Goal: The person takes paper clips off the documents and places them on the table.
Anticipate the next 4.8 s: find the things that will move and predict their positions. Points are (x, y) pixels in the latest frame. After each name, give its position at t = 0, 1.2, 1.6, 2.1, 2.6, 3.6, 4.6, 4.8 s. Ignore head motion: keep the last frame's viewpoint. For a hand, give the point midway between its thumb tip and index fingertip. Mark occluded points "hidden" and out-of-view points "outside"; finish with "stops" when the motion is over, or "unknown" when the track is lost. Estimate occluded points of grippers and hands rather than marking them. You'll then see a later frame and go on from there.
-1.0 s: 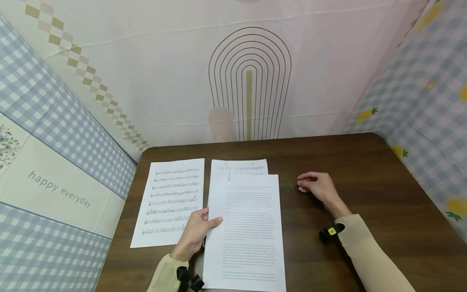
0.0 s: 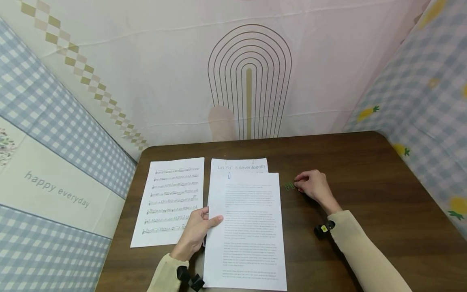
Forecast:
small-print text document: (244, 229) (246, 229) (248, 230) (251, 232) stops
blue paper clip: (229, 174) (229, 174) (229, 174) (229, 174) (229, 174) (239, 177) (241, 175) (242, 173)
left hand: (224, 213) (225, 214) (227, 214) (231, 216) stops
right hand: (296, 182) (298, 177) (295, 168) (268, 168) (249, 175) (240, 179) (243, 175) (244, 173)

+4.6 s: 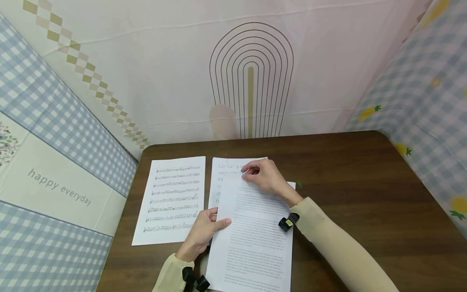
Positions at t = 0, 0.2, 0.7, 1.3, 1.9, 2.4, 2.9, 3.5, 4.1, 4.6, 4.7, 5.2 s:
small-print text document: (252, 234) (253, 234) (250, 235) (250, 234) (249, 232) (248, 231) (247, 230) (246, 230) (245, 227) (233, 215) (227, 210) (190, 198)
blue paper clip: (243, 174) (245, 172) (254, 168) (273, 165) (297, 172) (303, 181) stops
left hand: (233, 217) (234, 217) (232, 217) (231, 215) (229, 215) (229, 214) (227, 213) (226, 212) (225, 211) (211, 202) (205, 200) (169, 190)
right hand: (244, 174) (246, 172) (254, 167) (274, 164) (298, 171) (304, 178) (305, 179) (305, 181) (298, 183) (272, 204) (273, 203) (276, 207)

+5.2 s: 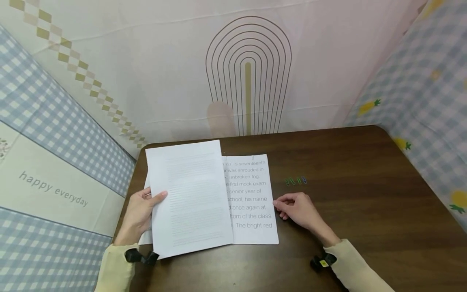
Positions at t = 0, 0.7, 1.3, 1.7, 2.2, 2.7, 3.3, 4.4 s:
small-print text document: (189, 197) (167, 196) (168, 199) stops
left hand: (168, 190) (146, 187) (148, 188) (148, 187) (147, 187) (152, 184) (210, 194) (219, 198)

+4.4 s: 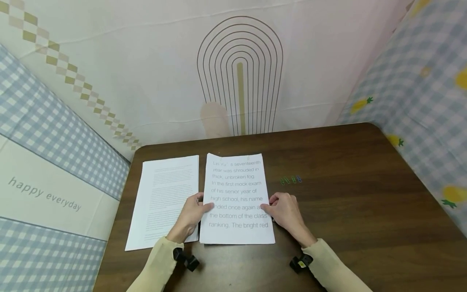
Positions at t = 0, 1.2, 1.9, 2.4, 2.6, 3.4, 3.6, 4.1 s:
large-print text document: (236, 198) (241, 210) (242, 210) (243, 213) (243, 214) (246, 217) (248, 219) (249, 221)
yellow paper clip: (248, 157) (248, 157) (256, 158) (256, 159) (256, 160) (256, 162) (257, 162) (261, 162)
left hand: (215, 199) (217, 214) (217, 214) (220, 216) (221, 214) (225, 214) (227, 215) (229, 217)
right hand: (267, 206) (273, 159) (262, 158) (260, 162) (259, 163) (259, 165) (261, 165) (264, 166)

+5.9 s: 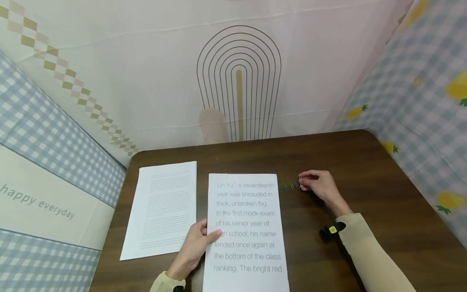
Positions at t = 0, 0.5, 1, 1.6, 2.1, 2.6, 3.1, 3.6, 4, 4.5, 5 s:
large-print text document: (244, 231) (245, 231) (245, 231) (245, 230) (247, 232) (247, 233) (249, 236) stops
yellow paper clip: (226, 177) (226, 177) (226, 177) (226, 177) (226, 177) (226, 177) (226, 177) (236, 188) (236, 188) stops
right hand: (301, 178) (301, 181) (301, 182) (303, 178) (289, 167) (259, 168) (241, 175) (237, 181) stops

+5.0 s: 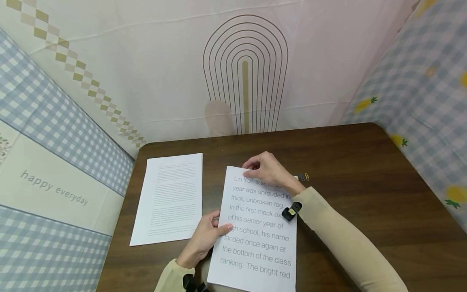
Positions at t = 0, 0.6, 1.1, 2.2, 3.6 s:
large-print text document: (256, 229) (255, 232) (255, 231) (251, 228) (220, 208)
yellow paper clip: (244, 170) (247, 165) (261, 161) (306, 168) (310, 174)
left hand: (236, 221) (236, 223) (234, 223) (231, 221) (198, 204)
right hand: (245, 172) (250, 167) (263, 163) (307, 165) (310, 168)

